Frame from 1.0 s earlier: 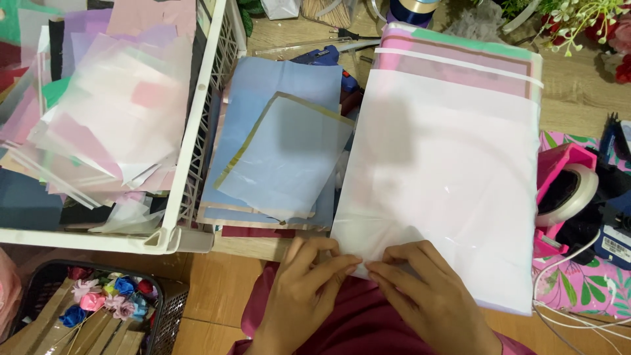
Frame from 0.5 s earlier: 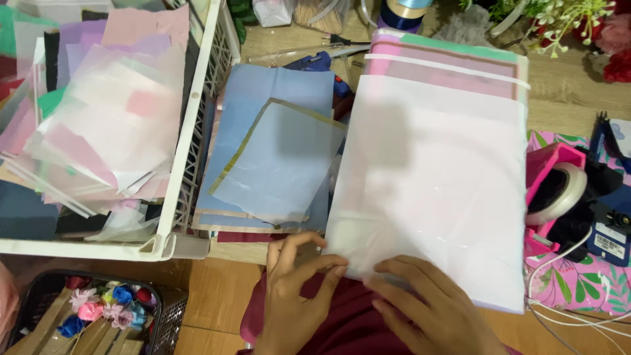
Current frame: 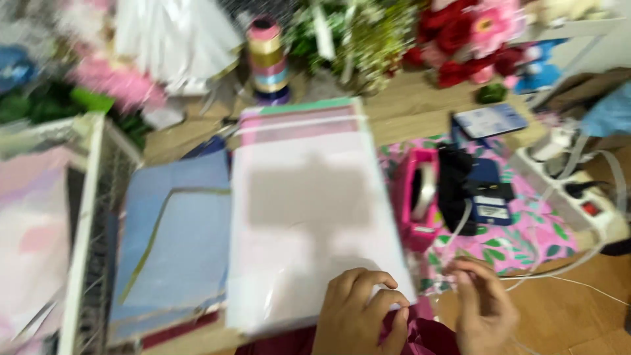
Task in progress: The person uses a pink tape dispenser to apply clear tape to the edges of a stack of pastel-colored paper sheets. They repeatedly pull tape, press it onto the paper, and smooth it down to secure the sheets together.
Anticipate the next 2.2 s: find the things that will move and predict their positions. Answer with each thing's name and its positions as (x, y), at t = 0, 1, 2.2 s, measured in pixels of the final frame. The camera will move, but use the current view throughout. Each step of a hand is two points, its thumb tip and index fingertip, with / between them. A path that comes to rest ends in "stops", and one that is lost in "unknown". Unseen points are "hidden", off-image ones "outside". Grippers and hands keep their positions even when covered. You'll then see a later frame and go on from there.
strip of clear tape: hidden (426, 228) (437, 242)
left hand: (405, 308)/(402, 308) (426, 249)/(419, 228) (434, 287)/(423, 244)
right hand: (459, 273)/(455, 266) (434, 225)/(428, 229) (428, 245)/(424, 260)

